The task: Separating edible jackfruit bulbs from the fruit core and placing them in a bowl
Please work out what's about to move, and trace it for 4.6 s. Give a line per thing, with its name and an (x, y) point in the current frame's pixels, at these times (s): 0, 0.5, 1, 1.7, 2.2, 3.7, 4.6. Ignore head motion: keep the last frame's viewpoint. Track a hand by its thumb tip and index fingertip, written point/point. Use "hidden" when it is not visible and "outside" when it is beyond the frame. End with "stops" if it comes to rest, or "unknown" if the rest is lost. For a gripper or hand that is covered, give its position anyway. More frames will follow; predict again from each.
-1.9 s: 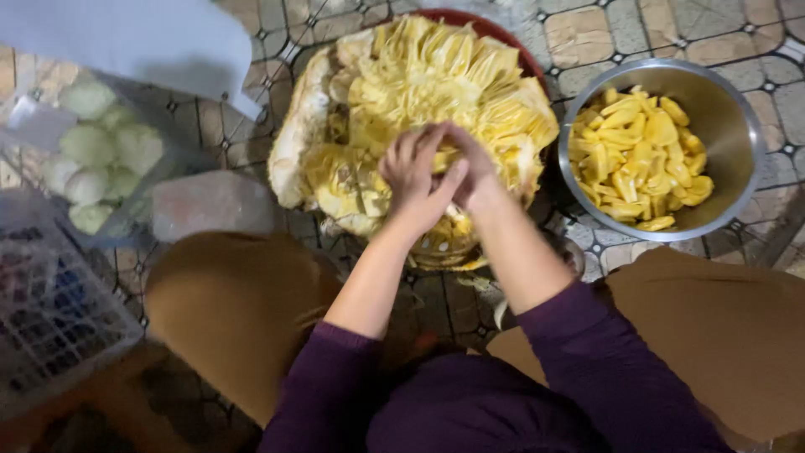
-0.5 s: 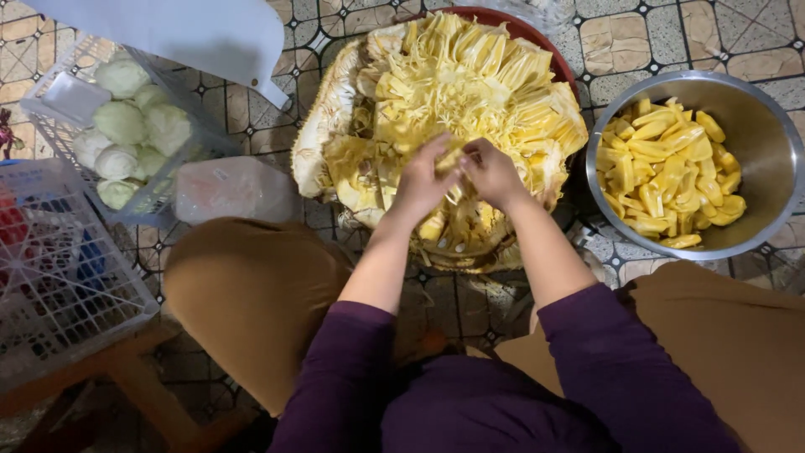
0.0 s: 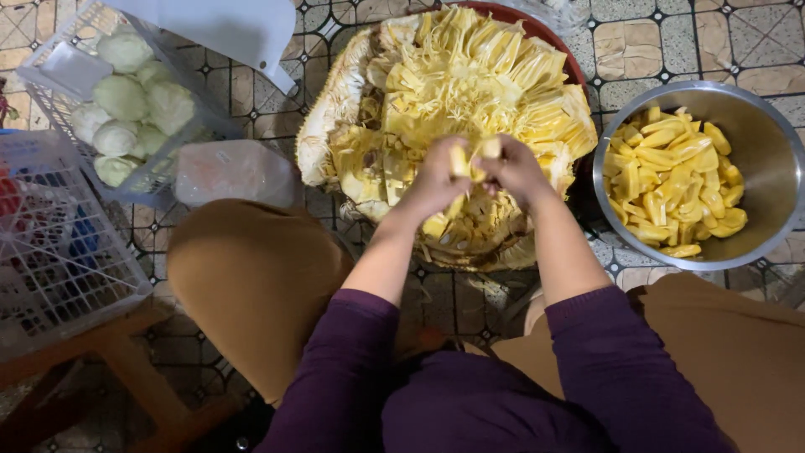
yellow jackfruit bulb: (459, 161) (453, 156) (457, 146) (464, 129) (466, 136) (461, 146) (466, 142)
yellow jackfruit bulb: (487, 151) (509, 156) (497, 122) (489, 140) (509, 125) (488, 138) (504, 129)
left hand: (473, 182)/(467, 139) (456, 167)/(464, 140) (490, 146)/(478, 119) (470, 135)/(473, 127) (477, 147)/(470, 133) (466, 164)/(465, 142) (471, 158)/(470, 134)
right hand: (478, 158)/(483, 146) (518, 135)/(510, 141) (484, 132)/(495, 123) (486, 134)/(482, 123) (488, 123)/(492, 119) (467, 145)/(470, 141) (486, 145)/(477, 132)

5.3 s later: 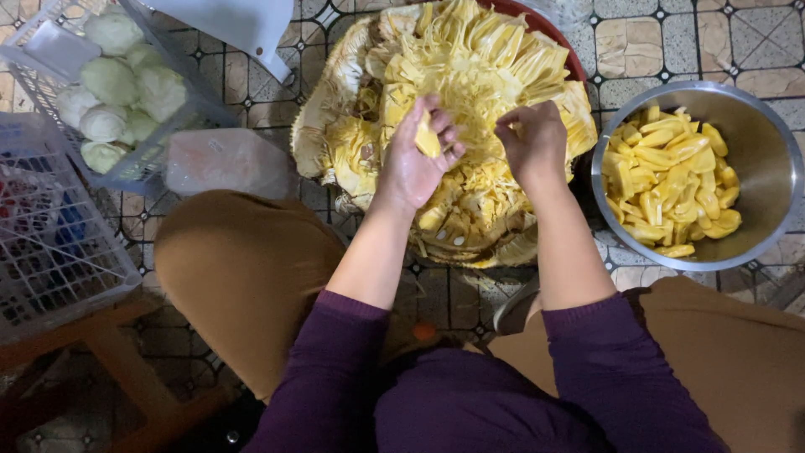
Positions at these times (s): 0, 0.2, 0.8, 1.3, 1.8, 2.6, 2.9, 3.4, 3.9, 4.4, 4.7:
yellow jackfruit bulb: (428, 137) (447, 130) (431, 136) (433, 132) (442, 137) (394, 119) (436, 129) (429, 133) (417, 125) (430, 130) (443, 138)
yellow jackfruit bulb: (506, 122) (506, 121) (506, 115) (474, 127) (477, 135) (423, 125) (460, 132) (460, 138) (446, 129) (455, 142) (464, 137)
left hand: (418, 100)/(441, 100) (433, 101)/(464, 94) (458, 119)/(462, 124) (467, 124)/(460, 126) (479, 134)/(470, 128) (410, 104)/(435, 110) (467, 130)/(456, 119) (465, 149)/(457, 132) (451, 118)/(444, 116) (457, 118)/(466, 133) (478, 146)/(466, 128)
right hand: (497, 130)/(503, 122) (489, 117)/(486, 112) (506, 120)/(525, 81) (462, 137)/(466, 127) (489, 120)/(484, 126) (521, 131)/(512, 136) (484, 117)/(479, 106) (481, 125)/(475, 134) (471, 121)/(471, 110) (483, 124)/(475, 132) (485, 125)/(479, 135)

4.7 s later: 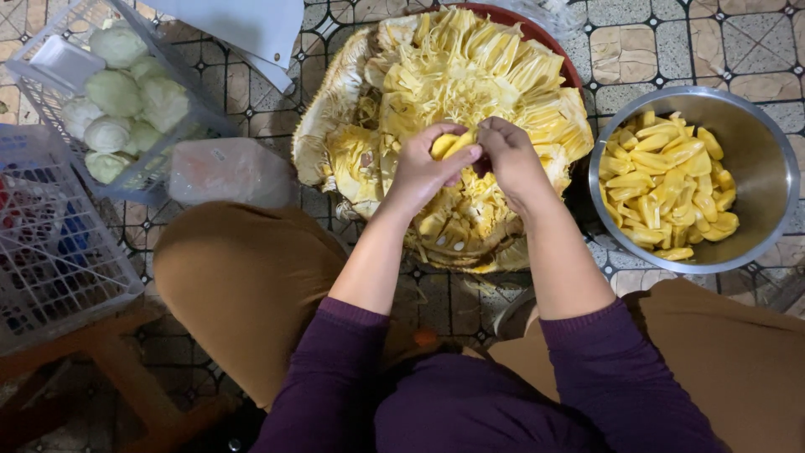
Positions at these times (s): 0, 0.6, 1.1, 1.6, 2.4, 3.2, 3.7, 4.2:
yellow jackfruit bulb: (441, 145) (436, 140) (437, 147) (429, 158) hidden (447, 151) (467, 162) hidden
yellow jackfruit bulb: (462, 143) (451, 139) (452, 142) (436, 129) (443, 137) (540, 104) (463, 135) hidden
left hand: (475, 152)/(464, 134) (468, 142)/(458, 128) (466, 144)/(461, 135) (415, 117)/(437, 116) (435, 125)/(436, 123) (467, 156)/(465, 129) (423, 123)/(469, 114) (450, 181)/(430, 138)
right hand: (483, 131)/(476, 141) (486, 118)/(478, 115) (468, 128)/(471, 130) (519, 128)/(510, 135) (451, 152)/(465, 133) (542, 106)/(537, 107) (467, 145)/(466, 146) (611, 135)/(637, 123)

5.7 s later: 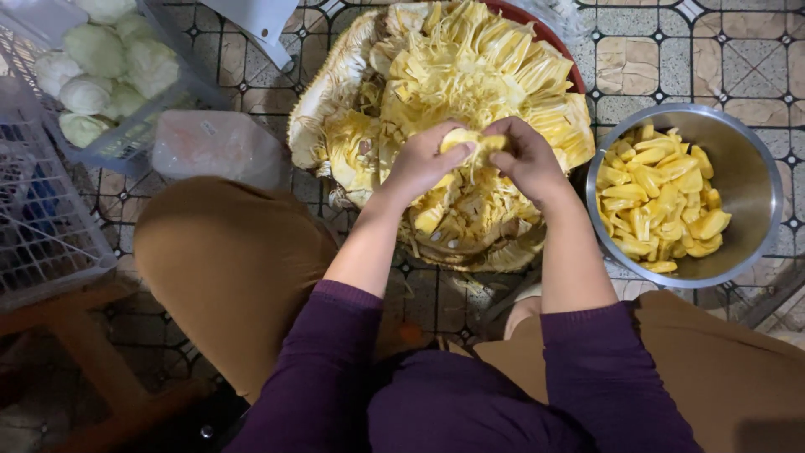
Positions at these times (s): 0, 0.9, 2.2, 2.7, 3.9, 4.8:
yellow jackfruit bulb: (468, 142) (509, 129) (489, 145) (477, 146) (481, 142) (479, 137)
left hand: (468, 156)/(470, 139) (489, 156)/(470, 137) (496, 154)/(495, 130) (482, 138)/(476, 126) (478, 133)/(478, 124) (482, 122)/(481, 116)
right hand: (489, 158)/(485, 131) (514, 132)/(526, 111) (547, 119)/(537, 125) (480, 134)/(481, 123) (508, 120)/(505, 107) (495, 143)/(498, 121)

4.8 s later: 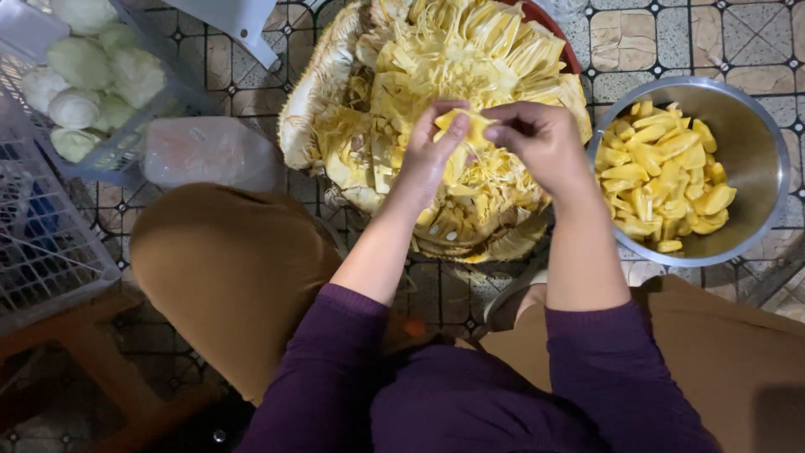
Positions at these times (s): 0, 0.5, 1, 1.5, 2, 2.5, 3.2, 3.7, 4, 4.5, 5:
yellow jackfruit bulb: (465, 128) (464, 128) (474, 130) (473, 138) (498, 129) (564, 110) (489, 125) (562, 114) hidden hidden hidden
yellow jackfruit bulb with pale strands: (460, 190) (460, 190) (460, 190) (460, 190) (460, 190) (460, 190) (460, 190) (460, 190) (460, 190) (460, 190) (469, 126)
left hand: (467, 113)/(467, 106) (462, 114)/(463, 106) (474, 131)/(467, 104) (488, 148)/(481, 112) (471, 135)/(477, 145) (489, 133)/(488, 120) (486, 158)/(483, 157) (470, 141)/(474, 141) (463, 124)/(467, 129) (422, 104)/(438, 99) (475, 134)/(471, 119)
right hand: (482, 133)/(484, 111) (497, 111)/(487, 115) (512, 107)/(499, 110) (512, 114)/(509, 104) (505, 124)/(500, 130) (569, 108)/(545, 114) (495, 120)/(497, 120) (557, 106)/(575, 99) (672, 152)/(699, 147) (455, 147)/(455, 134) (500, 123)/(486, 117)

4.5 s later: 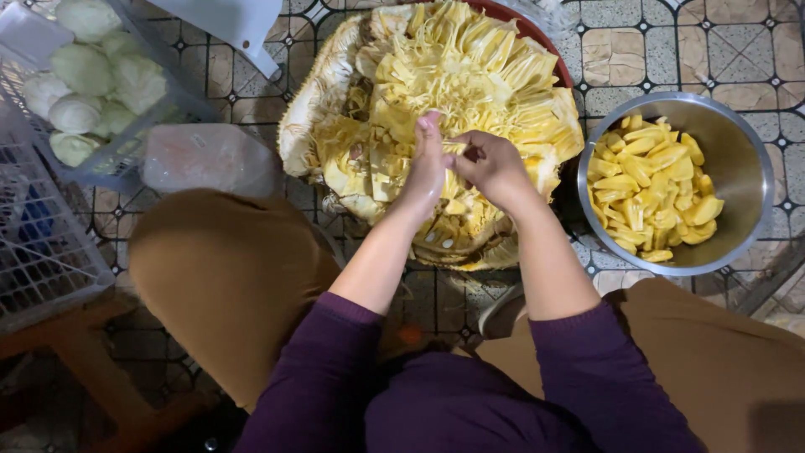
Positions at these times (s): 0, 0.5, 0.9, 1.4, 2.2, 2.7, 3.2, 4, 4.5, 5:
yellow jackfruit bulb with pale strands: (450, 185) (464, 139) (465, 139) (459, 136) (448, 126) (453, 130) (447, 133) (434, 129) stops
left hand: (420, 118)/(436, 112) (471, 146)/(467, 132) (442, 122)/(448, 118) (450, 127)/(443, 113) (452, 118)/(435, 104) (473, 138)/(457, 115) (446, 117)/(437, 104) (414, 111)/(442, 112) (424, 106)/(457, 115) (459, 121)/(438, 111)
right hand: (452, 159)/(452, 146) (495, 137)/(481, 130) (507, 127)/(511, 109) (479, 130)/(476, 130) (457, 149)/(464, 141) (481, 133)/(484, 122) (471, 146)/(474, 131) (457, 145)/(464, 136) (472, 139)/(465, 133) (467, 141)/(464, 135)

